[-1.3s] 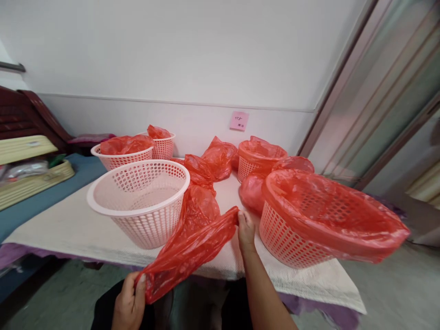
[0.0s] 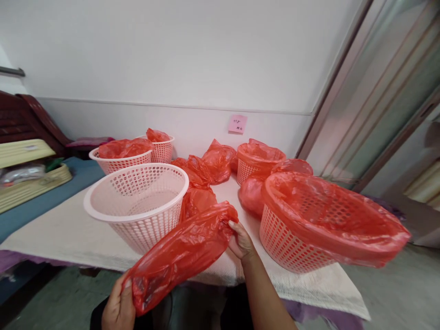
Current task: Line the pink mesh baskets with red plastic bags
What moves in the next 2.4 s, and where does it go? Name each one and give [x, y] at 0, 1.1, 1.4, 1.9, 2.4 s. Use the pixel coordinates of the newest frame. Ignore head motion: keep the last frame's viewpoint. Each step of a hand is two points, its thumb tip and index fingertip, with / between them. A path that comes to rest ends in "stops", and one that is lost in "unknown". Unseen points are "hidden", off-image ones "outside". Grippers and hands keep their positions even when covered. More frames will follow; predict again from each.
left hand: [129, 279]/[132, 271] [134, 272]/[135, 269] [129, 270]/[134, 271] [132, 270]/[131, 268] [138, 272]/[145, 272]
right hand: [229, 222]/[225, 215] [239, 219]/[241, 219] [245, 221]/[244, 217] [244, 218]/[241, 221] [189, 270]/[187, 267]

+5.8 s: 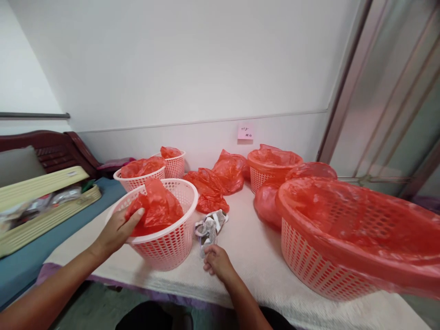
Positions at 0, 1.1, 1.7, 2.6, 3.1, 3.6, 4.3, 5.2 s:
right hand: [204, 255]/[205, 251] [210, 232]/[206, 226] [205, 229]/[201, 225] [209, 232]/[205, 230] stops

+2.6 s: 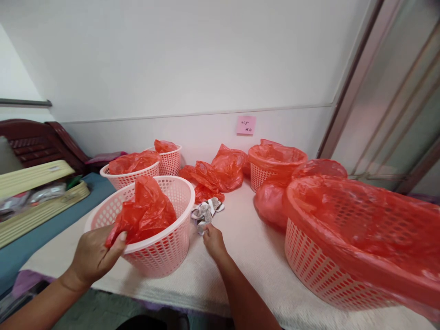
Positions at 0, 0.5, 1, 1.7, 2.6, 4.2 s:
red plastic bag: [144, 213] [144, 213] [143, 213] [143, 212] [142, 213] [132, 215]
left hand: [123, 233]/[113, 249] [123, 233]/[113, 249] [123, 233]/[113, 249] [123, 232]/[113, 250] [122, 233]/[112, 252] [115, 242]/[111, 253]
right hand: [207, 234]/[202, 231] [207, 234]/[202, 232] [207, 236]/[202, 233] [208, 235]/[203, 234] [210, 235]/[205, 234] [231, 254]/[230, 249]

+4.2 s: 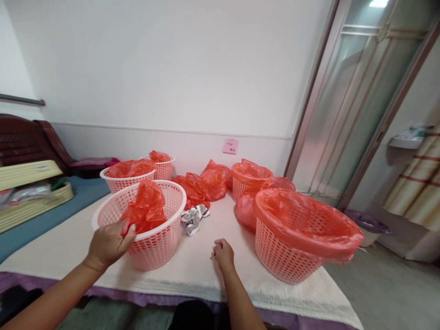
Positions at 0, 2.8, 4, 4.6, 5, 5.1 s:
red plastic bag: [145, 207] [147, 222] [165, 217] [164, 224] [166, 229] [167, 226]
pale pink mesh basket: [144, 225] [134, 218] [175, 226] [171, 228] [170, 230] [169, 231]
left hand: [133, 225]/[126, 236] [133, 249]/[134, 253] [127, 212]/[132, 226] [148, 228]/[148, 224] [140, 240]/[141, 240] [136, 241]/[138, 251]
right hand: [215, 246]/[214, 243] [209, 257]/[211, 259] [211, 266]/[211, 265] [198, 229]/[200, 218] [203, 210]/[199, 211] [208, 199]/[206, 199]

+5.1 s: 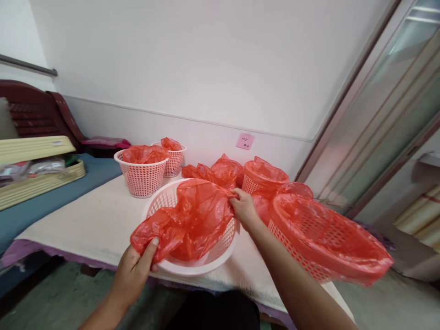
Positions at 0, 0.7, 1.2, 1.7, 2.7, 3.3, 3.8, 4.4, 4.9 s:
red plastic bag: [188, 224] [188, 236] [185, 240] [190, 244] [180, 246] [180, 244] [176, 246] stops
pale pink mesh basket: [190, 228] [188, 236] [187, 239] [185, 243] [179, 248] [179, 249] [177, 255] stops
left hand: [160, 236]/[159, 245] [157, 256]/[155, 244] [125, 224]/[126, 216] [196, 218]/[196, 212] [184, 207]/[184, 204] [180, 191]/[174, 190] [182, 188]/[179, 188] [179, 182]/[170, 187] [183, 181]/[174, 188]
right hand: [230, 199]/[227, 199] [234, 208]/[230, 206] [236, 212]/[234, 211] [234, 214]/[231, 211] [230, 218]/[225, 211] [234, 221]/[228, 219] [229, 220]/[228, 222] [228, 206]/[231, 213] [228, 201]/[225, 207]

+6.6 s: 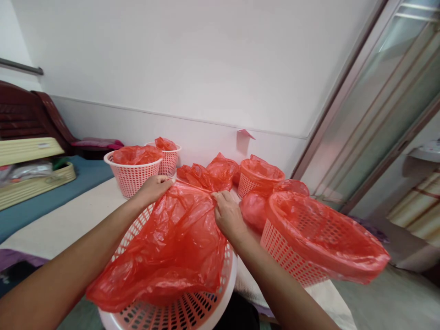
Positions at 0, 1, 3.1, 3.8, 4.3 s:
red plastic bag: [172, 251] [172, 246] [157, 252] [164, 246] [162, 239]
pale pink mesh basket: [170, 260] [170, 257] [160, 259] [170, 256] [166, 257]
left hand: [176, 181]/[167, 189] [173, 176]/[169, 182] [143, 204]/[137, 206] [149, 199]/[145, 198] [145, 186]/[139, 189]
right hand: [219, 204]/[210, 197] [213, 201]/[213, 205] stops

